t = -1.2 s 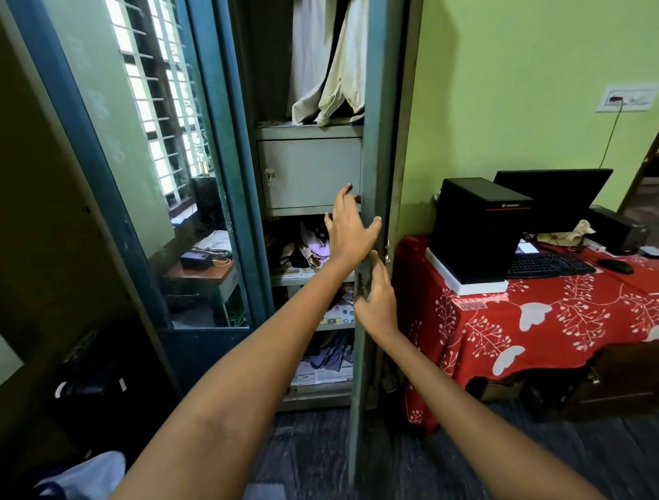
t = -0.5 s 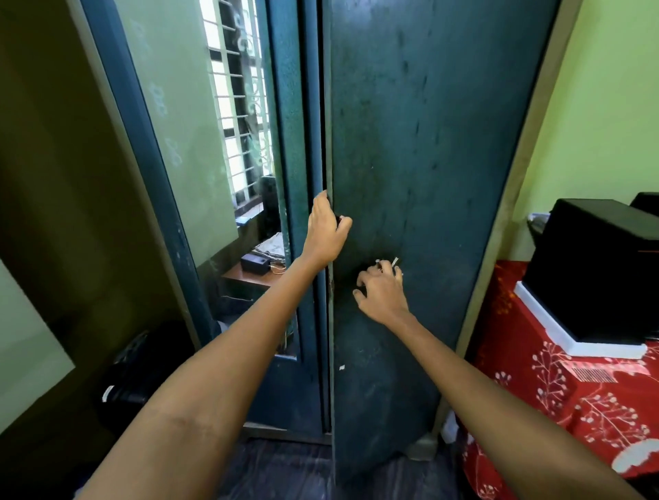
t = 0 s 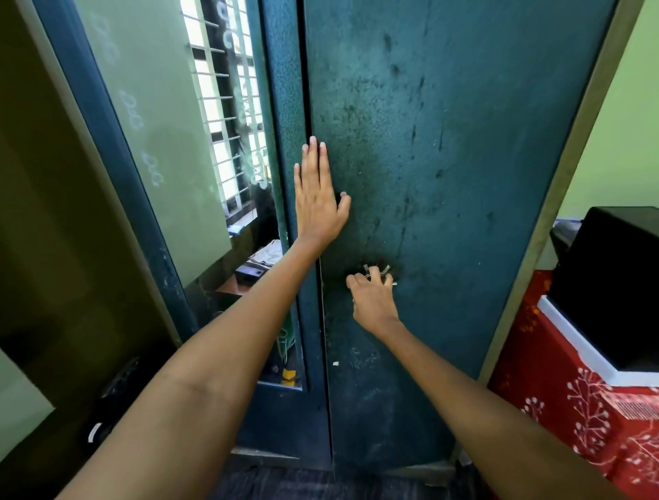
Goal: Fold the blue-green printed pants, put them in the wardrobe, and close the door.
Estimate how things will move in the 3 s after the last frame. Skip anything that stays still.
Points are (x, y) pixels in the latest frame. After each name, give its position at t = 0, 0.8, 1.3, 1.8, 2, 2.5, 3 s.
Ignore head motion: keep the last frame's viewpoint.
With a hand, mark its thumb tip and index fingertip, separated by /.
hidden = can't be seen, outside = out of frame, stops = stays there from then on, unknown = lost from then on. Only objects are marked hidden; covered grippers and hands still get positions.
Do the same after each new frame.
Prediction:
teal metal wardrobe door: (432, 227) (432, 212) (421, 211) (415, 211) (422, 211) (425, 207) (429, 217)
bunch of metal keys: (379, 274) (372, 262) (359, 258) stops
left hand: (340, 196)/(318, 149) (353, 164)/(321, 135) (352, 168)/(326, 139) (351, 170)/(325, 141) (350, 170)/(325, 142) (350, 169)/(326, 140) (336, 212)/(322, 174)
right hand: (361, 300)/(351, 283) (353, 287)/(344, 261) (351, 260)/(362, 254) (360, 259)/(360, 258) (361, 259)/(358, 259) (364, 264)/(357, 258) (363, 283)/(354, 252)

